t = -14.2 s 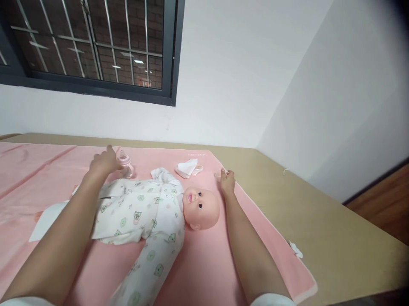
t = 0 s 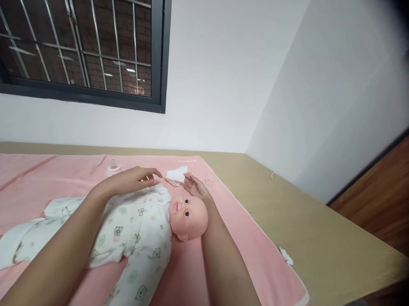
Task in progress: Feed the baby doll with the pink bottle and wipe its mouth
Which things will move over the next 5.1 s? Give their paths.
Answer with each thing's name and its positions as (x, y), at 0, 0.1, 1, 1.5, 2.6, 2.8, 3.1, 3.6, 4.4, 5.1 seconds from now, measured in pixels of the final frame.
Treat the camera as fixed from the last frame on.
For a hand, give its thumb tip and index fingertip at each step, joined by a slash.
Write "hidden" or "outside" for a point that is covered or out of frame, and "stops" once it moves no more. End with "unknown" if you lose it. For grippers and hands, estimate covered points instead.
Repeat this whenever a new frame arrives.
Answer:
white tissue: (177, 174) (178, 175) (173, 180) (160, 184) (160, 209) (161, 210) (162, 211) (163, 207) (166, 201) (169, 204)
left hand: (160, 180)/(162, 178) (160, 179)/(161, 178) (166, 179)/(169, 157) (162, 181)/(168, 174) (171, 206)/(157, 202) (172, 207)/(159, 204) (170, 206)/(158, 203) (169, 199)/(163, 201) (169, 193)/(175, 196) (168, 200)/(169, 207)
right hand: (189, 175)/(187, 174) (190, 174)/(189, 173) (171, 171)/(168, 167) (170, 171)/(167, 157) (189, 181)/(189, 180) stops

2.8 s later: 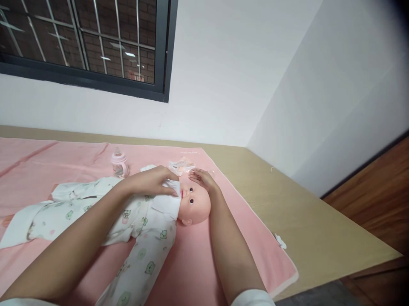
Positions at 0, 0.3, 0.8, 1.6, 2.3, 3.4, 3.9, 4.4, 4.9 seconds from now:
white tissue: (168, 196) (169, 198) (169, 194) (172, 189) (175, 192) (172, 200) (170, 198) (173, 190) (172, 188)
left hand: (179, 194)/(166, 191) (176, 194)/(165, 190) (175, 186)/(169, 189) (176, 181)/(180, 185) (174, 187)/(175, 194) (175, 199)/(179, 199) (175, 196)/(179, 197) (173, 188)/(172, 191) (174, 186)/(179, 189)

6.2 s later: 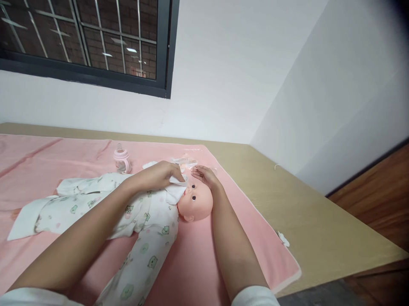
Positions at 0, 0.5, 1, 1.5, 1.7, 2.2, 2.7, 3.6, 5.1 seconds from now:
white tissue: (176, 189) (175, 189) (174, 193) (174, 186) (174, 185) (175, 184) (177, 190) (167, 166) (201, 172)
left hand: (170, 182)/(184, 186) (177, 187)/(181, 190) (175, 189)/(175, 195) (172, 183)/(172, 187) (173, 182)/(173, 185) (171, 180)/(177, 183) (169, 184)/(185, 191) (166, 159)/(173, 161) (113, 144)/(119, 141)
right hand: (196, 168)/(196, 167) (196, 168)/(196, 167) (196, 168)/(196, 167) (197, 168)/(196, 167) (197, 168)/(196, 167) (197, 168)/(196, 167) (196, 168)/(196, 167) (179, 161)/(168, 150) (205, 164)/(201, 162)

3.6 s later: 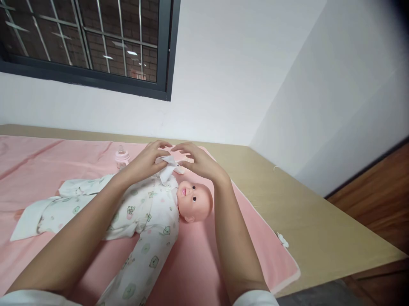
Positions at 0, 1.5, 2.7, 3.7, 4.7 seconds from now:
pink baby bottle: (122, 158) (122, 158) (122, 158) (122, 161) (155, 153)
white tissue: (169, 167) (201, 173) (178, 163) stops
clear bottle cap: hidden hidden hidden (211, 171) (167, 139)
left hand: (167, 160)/(174, 163) (115, 145)/(121, 143) (114, 148)/(114, 142) (125, 164)/(123, 156) (161, 162)/(169, 148)
right hand: (180, 162)/(169, 152) (205, 165)/(201, 163) (208, 165)/(204, 161) (210, 169)/(219, 165) (162, 148)/(169, 125)

